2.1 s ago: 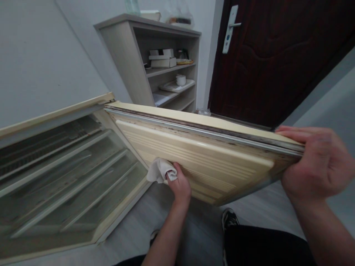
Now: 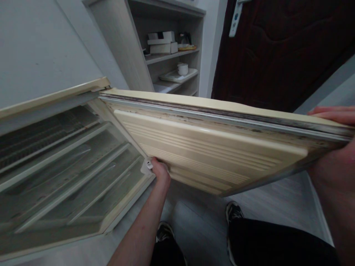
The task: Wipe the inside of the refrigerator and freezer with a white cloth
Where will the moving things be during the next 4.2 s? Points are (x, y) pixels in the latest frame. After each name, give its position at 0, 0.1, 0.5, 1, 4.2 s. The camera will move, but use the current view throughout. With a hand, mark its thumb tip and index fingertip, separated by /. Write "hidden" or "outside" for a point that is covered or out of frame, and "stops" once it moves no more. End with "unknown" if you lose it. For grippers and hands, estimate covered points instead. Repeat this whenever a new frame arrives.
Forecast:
white cloth: hidden (148, 168) (164, 171) hidden (221, 192)
right hand: outside/(317, 113) outside/(319, 112) outside/(317, 115) outside/(310, 114) unknown

